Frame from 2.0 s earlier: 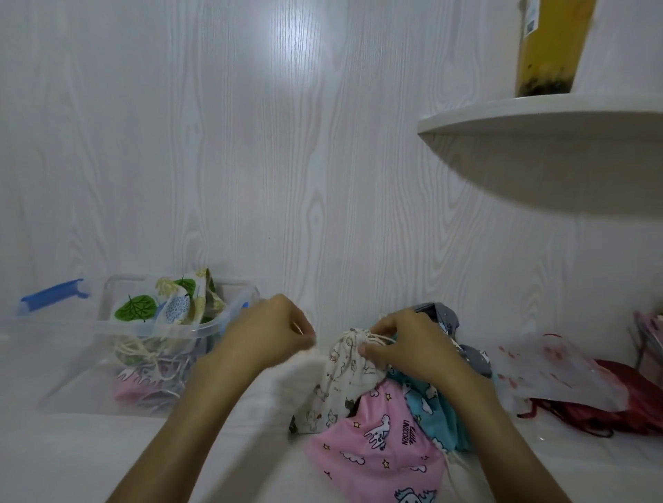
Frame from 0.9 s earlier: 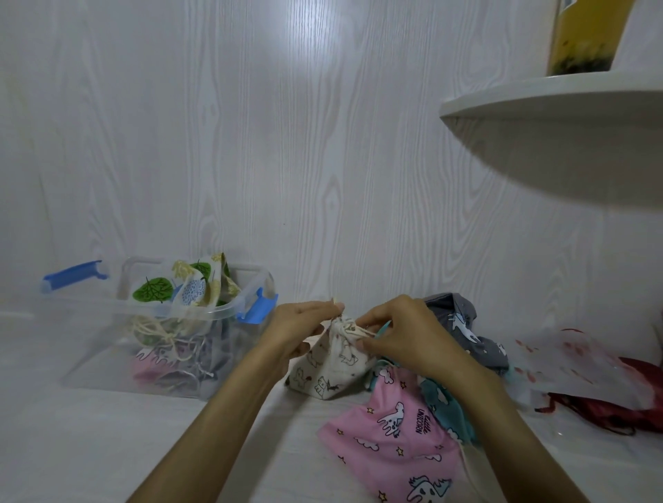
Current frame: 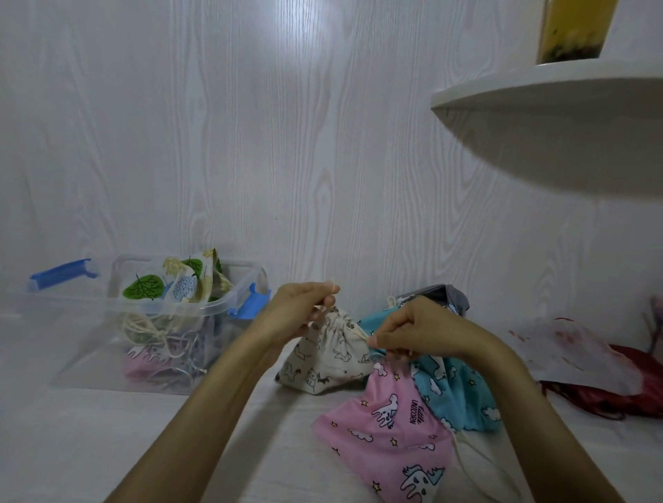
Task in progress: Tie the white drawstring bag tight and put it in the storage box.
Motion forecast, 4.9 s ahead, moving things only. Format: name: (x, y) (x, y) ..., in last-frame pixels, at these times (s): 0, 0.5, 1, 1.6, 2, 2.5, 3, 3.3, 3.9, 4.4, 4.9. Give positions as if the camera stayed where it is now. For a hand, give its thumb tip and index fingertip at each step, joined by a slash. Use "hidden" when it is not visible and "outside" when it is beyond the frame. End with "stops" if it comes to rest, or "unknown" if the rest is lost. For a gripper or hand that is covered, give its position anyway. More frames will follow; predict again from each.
white cat-print drawstring bag: (327, 357) (353, 397) (340, 373) (338, 369) (330, 373) (331, 372) (340, 360) (343, 361) (344, 348) (328, 343) (321, 371)
left hand: (335, 285)/(344, 294) (399, 362)/(410, 369) (369, 312)/(375, 333) (362, 321)/(364, 315) (351, 320)/(356, 313) (358, 303)/(357, 296) (355, 302)/(358, 296) (359, 304)/(357, 306) (321, 272)/(329, 275) (302, 283)/(313, 273) (352, 309)/(362, 318)
right hand: (364, 340)/(369, 350) (377, 279)/(390, 314) (374, 338)/(370, 338) (374, 307)/(367, 315) (349, 325)/(343, 330) (358, 309)/(348, 320) (365, 300)/(363, 303) (378, 291)/(384, 294) (396, 291)/(418, 319) (386, 308)/(403, 334) (411, 300)/(430, 329)

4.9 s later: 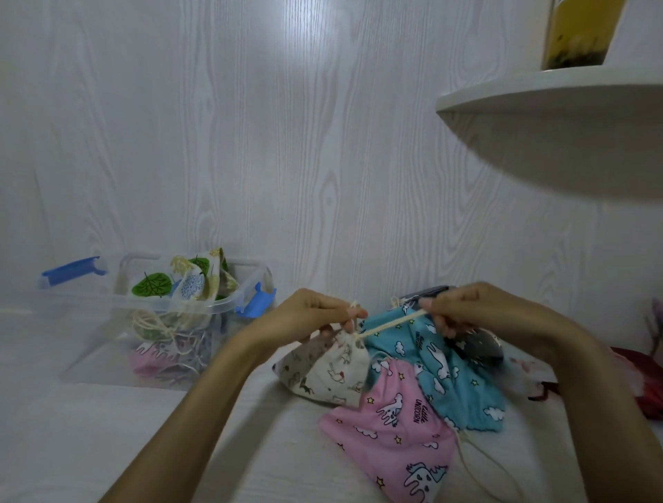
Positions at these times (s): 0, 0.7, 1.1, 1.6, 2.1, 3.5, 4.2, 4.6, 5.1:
white cat-print drawstring bag: (326, 369) (343, 375) (339, 371) (338, 372) (339, 371) (340, 368) (354, 352) (355, 349) (361, 340)
left hand: (357, 309)/(366, 318) (374, 308)/(373, 338) (366, 310)/(374, 314) (371, 322)/(373, 313) (361, 324)/(368, 305) (357, 312)/(360, 298) (357, 288)/(356, 285) (354, 295)/(355, 287) (355, 288)/(355, 297)
right hand: (415, 301)/(434, 329) (376, 339)/(371, 341) (383, 315)/(383, 327) (372, 318)/(359, 310) (358, 321)/(358, 324) (356, 316)/(354, 313) (360, 295)/(354, 292) (371, 290)/(368, 289) (371, 278)/(359, 288)

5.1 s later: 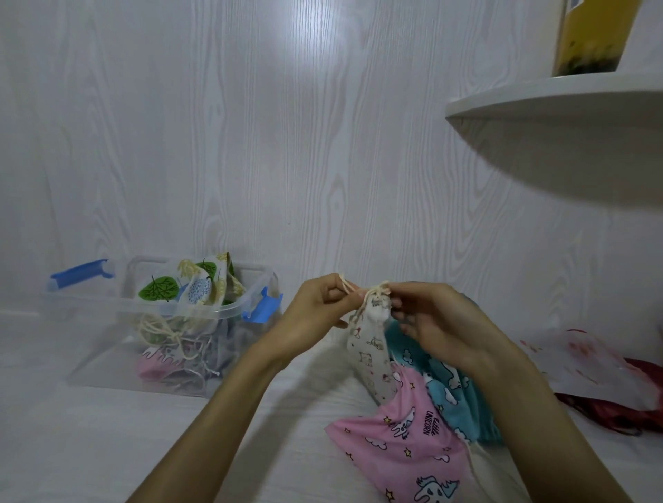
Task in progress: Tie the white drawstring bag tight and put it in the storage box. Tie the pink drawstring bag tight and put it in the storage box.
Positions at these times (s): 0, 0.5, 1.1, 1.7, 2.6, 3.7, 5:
white cat-print drawstring bag: (370, 347) (354, 370) (343, 365) (231, 211) (201, 320) (182, 308) (182, 308)
pink unicorn drawstring bag: (406, 438) (406, 438) (406, 438) (406, 438) hidden (337, 440) (321, 457)
left hand: (364, 294)/(364, 303) (367, 301)/(359, 310) (345, 339)/(341, 298) (206, 180)/(181, 167) (181, 312)/(175, 306) (286, 394)/(277, 418) (262, 346)/(262, 364)
right hand: (381, 285)/(368, 294) (382, 315)/(382, 328) (350, 308)/(341, 312) (277, 210)/(263, 209) (215, 309)/(228, 313) (375, 424)/(388, 378) (397, 403)/(382, 420)

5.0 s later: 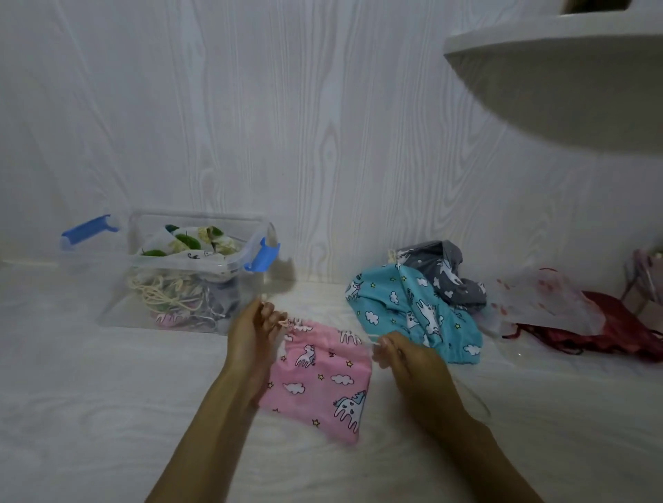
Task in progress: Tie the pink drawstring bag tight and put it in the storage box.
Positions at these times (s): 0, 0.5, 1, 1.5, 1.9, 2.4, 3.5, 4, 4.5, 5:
pink unicorn drawstring bag: (319, 378) (365, 282) (355, 350) (356, 344) (360, 344) (343, 327) (336, 302) (342, 303) (341, 294) (340, 296)
left hand: (266, 293)/(266, 308) (258, 202)/(262, 215) (315, 397)/(314, 370) (319, 368)/(313, 369) (305, 383)/(310, 412) (305, 294)/(316, 306) (341, 257)/(357, 264) (351, 250)/(355, 270) (352, 252)/(357, 252) (355, 257)/(360, 249)
right hand: (381, 336)/(369, 349) (489, 247)/(474, 275) (418, 374)/(417, 356) (355, 382)/(359, 384) (355, 384)/(354, 388) (347, 318)/(342, 318) (358, 222)/(365, 248) (351, 264)/(338, 253) (363, 259)/(354, 263) (348, 268)/(339, 256)

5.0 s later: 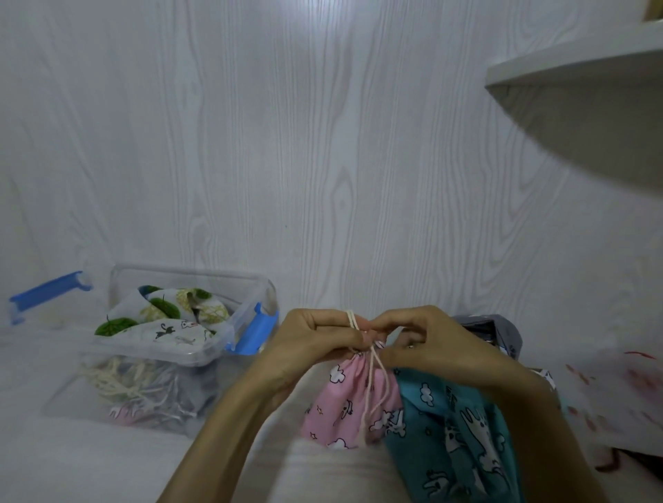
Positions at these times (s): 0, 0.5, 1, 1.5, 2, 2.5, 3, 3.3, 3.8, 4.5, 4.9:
pink unicorn drawstring bag: (352, 401) (355, 396) (356, 393) (353, 369) (354, 373) (367, 364) (348, 378) (350, 385) (361, 419) (364, 398) (357, 398)
left hand: (374, 345)/(381, 333) (364, 318)/(361, 307) (366, 314)/(373, 303) (345, 288)/(356, 282) (331, 295)/(336, 305) (320, 288)/(339, 292) (325, 291)/(348, 292) (330, 286)/(350, 291) (415, 357)/(433, 383) (375, 327)/(387, 336) (371, 337)/(364, 329)
right hand: (364, 358)/(352, 339) (378, 312)/(362, 332) (373, 314)/(381, 317) (397, 284)/(380, 303) (415, 305)/(428, 341) (450, 253)/(442, 263) (396, 317)/(410, 353) (386, 327)/(415, 366) (395, 274)/(407, 318) (413, 346)/(406, 349) (401, 317)/(387, 329)

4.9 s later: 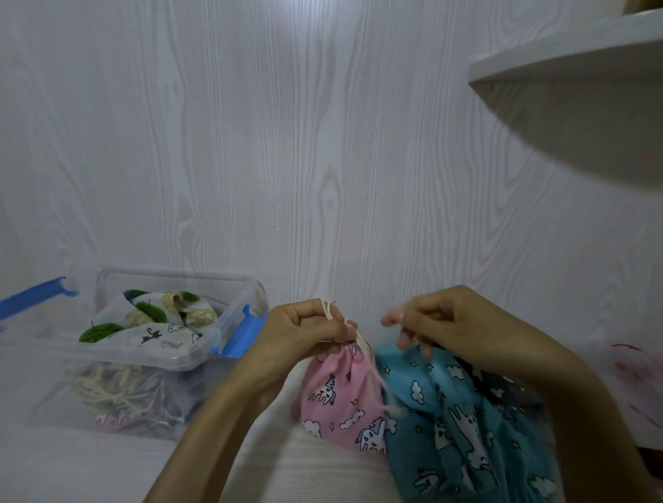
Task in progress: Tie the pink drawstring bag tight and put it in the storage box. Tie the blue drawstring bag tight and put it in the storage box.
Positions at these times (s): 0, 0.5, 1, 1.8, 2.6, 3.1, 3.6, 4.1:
pink unicorn drawstring bag: (342, 399) (366, 410) (335, 396) (345, 424) (191, 250) (196, 321) stops
gray unicorn drawstring bag: (497, 384) (497, 384) (497, 384) (497, 384) (497, 384) (497, 384) (497, 384) (468, 349)
left hand: (358, 337)/(350, 329) (353, 328)/(341, 309) (349, 316)/(344, 311) (309, 356)/(334, 340) (147, 207)/(154, 185) (169, 336)/(173, 346) (363, 304)/(368, 302) (405, 381)/(405, 360)
right hand: (386, 316)/(373, 328) (351, 332)/(349, 335) (356, 315)/(348, 321) (358, 351)/(360, 358) (234, 248)/(228, 233) (228, 313)/(200, 318) (449, 319)/(433, 321) (491, 355)/(483, 337)

